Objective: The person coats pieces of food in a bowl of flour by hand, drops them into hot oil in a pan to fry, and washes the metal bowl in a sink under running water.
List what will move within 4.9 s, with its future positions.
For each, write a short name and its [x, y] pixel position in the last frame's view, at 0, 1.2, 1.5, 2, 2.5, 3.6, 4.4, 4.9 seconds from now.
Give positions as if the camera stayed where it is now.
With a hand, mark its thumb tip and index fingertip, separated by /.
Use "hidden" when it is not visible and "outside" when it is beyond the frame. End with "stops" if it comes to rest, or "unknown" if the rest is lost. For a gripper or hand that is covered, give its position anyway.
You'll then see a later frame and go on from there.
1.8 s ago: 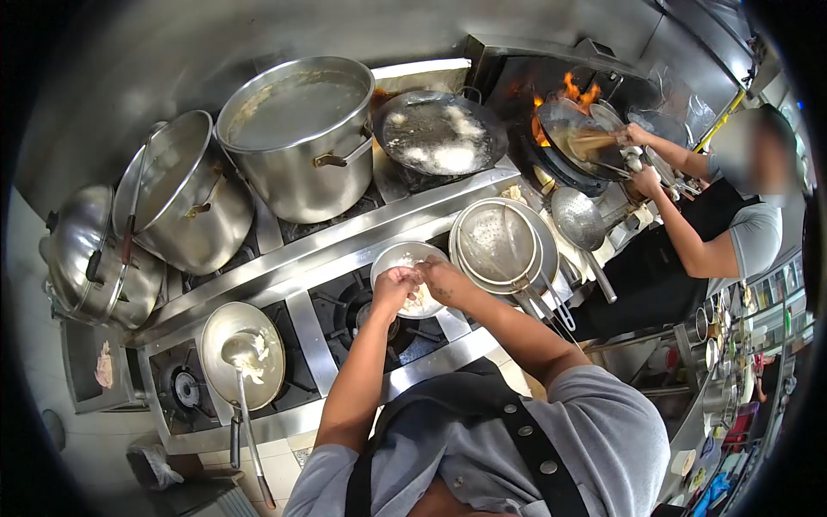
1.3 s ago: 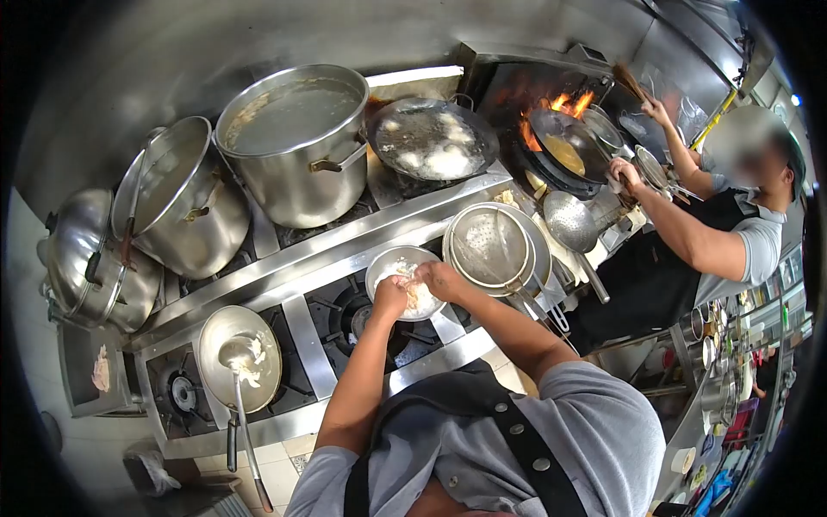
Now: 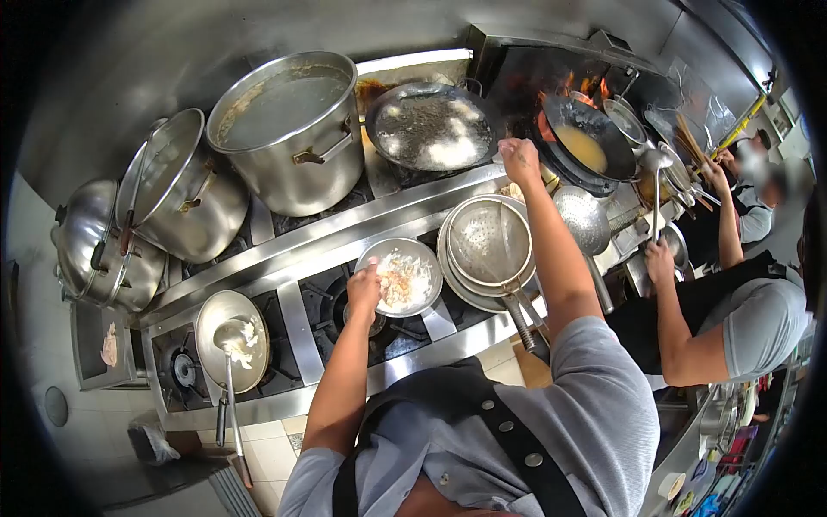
flour-coated food piece: hidden hidden hidden [385, 282] [388, 273] [395, 261] [395, 268] [386, 266]
left hand: [376, 265]/[379, 278] [387, 262]/[390, 261] [363, 288]/[367, 286] [344, 284]/[348, 284] [390, 293]/[375, 269] [392, 270]/[396, 262] [391, 274]/[389, 267] [381, 273]/[382, 272]
right hand: [503, 148]/[503, 145] [436, 157]/[438, 154] [426, 146]/[429, 148] [380, 294]/[389, 276] [399, 262]/[404, 254] [403, 263]/[399, 252] [400, 270]/[404, 267] [391, 270]/[391, 260]

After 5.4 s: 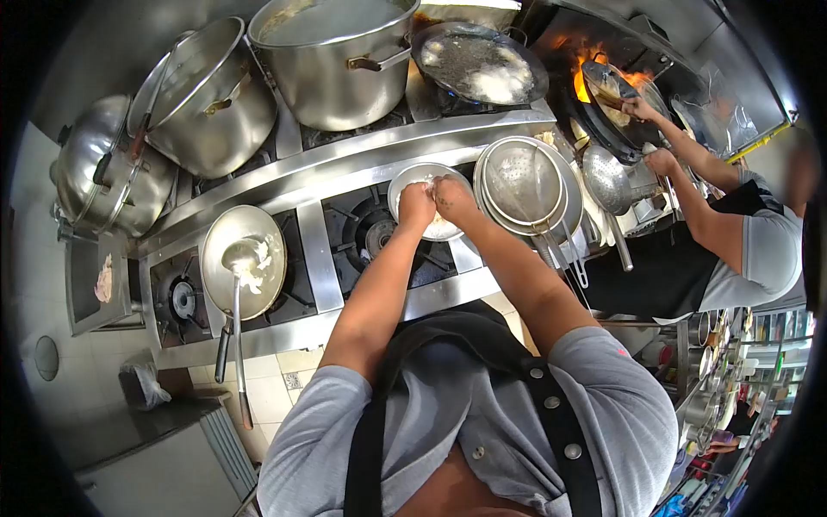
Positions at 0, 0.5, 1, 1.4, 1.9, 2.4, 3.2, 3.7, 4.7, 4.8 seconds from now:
flour-coated food piece: [432, 187] [450, 174] [446, 186] [473, 180] [490, 152] [483, 72] hidden hidden hidden hidden
flour-coated food piece: hidden hidden hidden hidden [419, 197] [420, 199] [433, 189] [527, 79] hidden hidden
left hand: [429, 190]/[429, 190] [417, 183]/[417, 180] [420, 180]/[421, 176] [418, 174]/[421, 175] [414, 186]/[422, 190] [416, 192]/[422, 195] [441, 185]/[433, 182] [422, 178]/[421, 178] [408, 197]/[407, 185] [422, 200]/[412, 177]
right hand: [435, 190]/[438, 188] [449, 172]/[449, 176] [448, 187]/[446, 185] [482, 161]/[477, 178] [493, 138]/[484, 145] [485, 70]/[487, 67] [444, 195]/[442, 181] [527, 76]/[529, 78] [429, 192]/[430, 184] [433, 181]/[432, 177]

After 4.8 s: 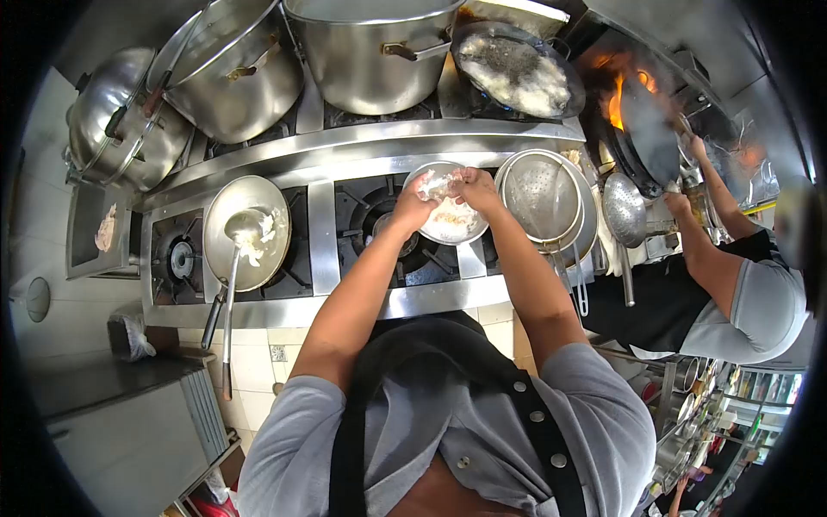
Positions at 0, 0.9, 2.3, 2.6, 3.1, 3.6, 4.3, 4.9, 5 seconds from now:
flour-coated food piece: [437, 186] [465, 190] [448, 197] [450, 197] [481, 184] [536, 110] hidden hidden hidden
left hand: [437, 201]/[431, 175] [437, 185]/[442, 184] [444, 204]/[446, 205] [444, 203]/[439, 205] [429, 203]/[429, 202] [438, 192]/[442, 192] stops
right hand: [452, 183]/[451, 178] [476, 180]/[472, 177] [452, 200]/[453, 200] [450, 205]/[446, 203] [483, 181]/[480, 182] [546, 104]/[538, 107] [510, 139]/[511, 128] [451, 203]/[450, 190] [454, 200]/[453, 189]

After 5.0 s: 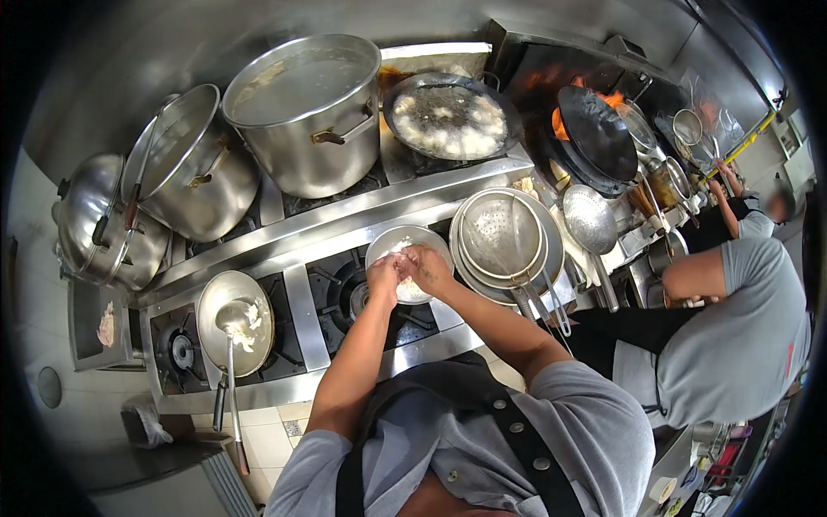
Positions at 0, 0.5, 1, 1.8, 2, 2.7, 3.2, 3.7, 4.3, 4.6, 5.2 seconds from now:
flour-coated food piece: [401, 261] [438, 178] [457, 141] hidden hidden hidden hidden hidden hidden hidden hidden
flour-coated food piece: hidden hidden hidden [395, 261] [394, 255] [410, 251] [448, 138] hidden hidden hidden hidden
flour-coated food piece: hidden hidden hidden hidden hidden hidden [391, 256] [387, 256] [434, 196] [459, 146] hidden
left hand: [399, 257]/[401, 256] [396, 236]/[394, 228] [381, 257]/[383, 253] [370, 265]/[371, 260] [389, 266]/[384, 249] [393, 261]/[393, 256] [397, 263]/[397, 248] [387, 257]/[389, 251] [390, 264]/[390, 260] [378, 268]/[380, 266] [370, 259]/[373, 257]
right hand: [407, 264]/[405, 254] [439, 178]/[438, 178] [455, 141]/[457, 139] [399, 262]/[396, 253] [409, 253]/[406, 241] [418, 255]/[423, 252] [444, 139]/[450, 136] [407, 215]/[406, 205] [431, 198]/[433, 196] [457, 146]/[464, 137] [414, 277]/[415, 274]

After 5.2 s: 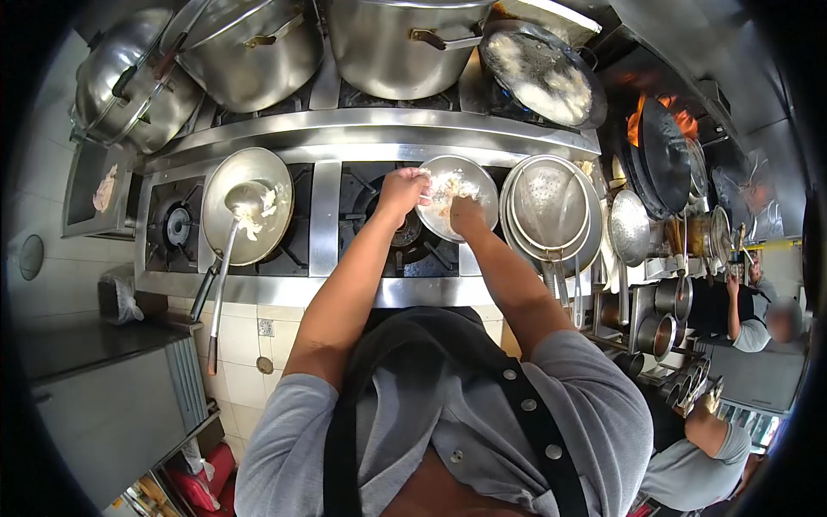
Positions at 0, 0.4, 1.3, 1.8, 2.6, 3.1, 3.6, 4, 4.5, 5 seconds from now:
metal bowl of flour: [456, 198] [456, 198] [455, 198] [455, 199] [473, 190] [497, 162] [501, 169] [490, 181] [491, 181] [510, 149]
flour-coated food piece: [457, 195] [457, 193] [564, 105] hidden hidden hidden hidden hidden hidden hidden
flour-coated food piece: hidden hidden hidden hidden [458, 179] [565, 99] hidden hidden hidden hidden
flour-coated food piece: hidden hidden hidden hidden hidden hidden hidden [488, 180] [496, 184] [578, 76]
left hand: [427, 178]/[429, 177] [439, 197]/[439, 191] [421, 201]/[409, 215] [426, 209]/[424, 211] [427, 205]/[428, 200] [461, 174]/[461, 171] [459, 183]/[460, 176] [441, 197]/[442, 190] [441, 197]/[445, 184] [474, 163]/[472, 157]
right hand: [455, 212]/[457, 210] [465, 195]/[466, 192] [557, 107]/[560, 104] [547, 136]/[547, 130] [457, 177]/[458, 177] [562, 101]/[562, 99] [611, 72]/[609, 67] [494, 186]/[496, 179] [500, 192]/[501, 186] [580, 77]/[582, 80]

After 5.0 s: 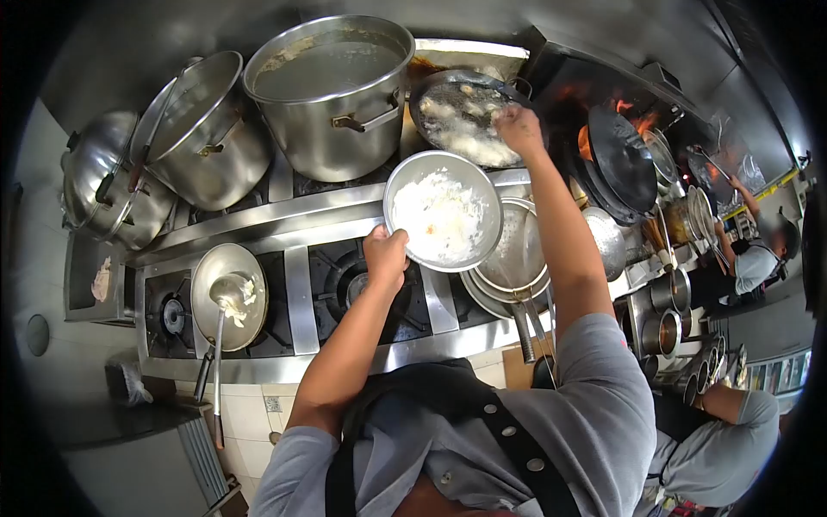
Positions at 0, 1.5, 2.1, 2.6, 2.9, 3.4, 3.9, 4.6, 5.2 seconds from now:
metal bowl of flour: [443, 211] [407, 249] [236, 345] [131, 433] [103, 416] [70, 373] [66, 310] [91, 252] [93, 239]
left hand: [406, 235]/[403, 229] [369, 274]/[367, 268] [232, 378]/[227, 367] [142, 457]/[139, 455] [109, 438]/[107, 437] [72, 395]/[71, 393] [63, 328]/[63, 329] [86, 263]/[87, 262] [89, 250]/[90, 249]
right hand: [499, 118]/[503, 120] [417, 245]/[417, 236] [475, 66]/[456, 68] [138, 347]/[137, 353] [117, 352]/[117, 355] [85, 299]/[87, 300] [84, 272]/[85, 279] [98, 205]/[99, 208] [97, 253]/[100, 246]

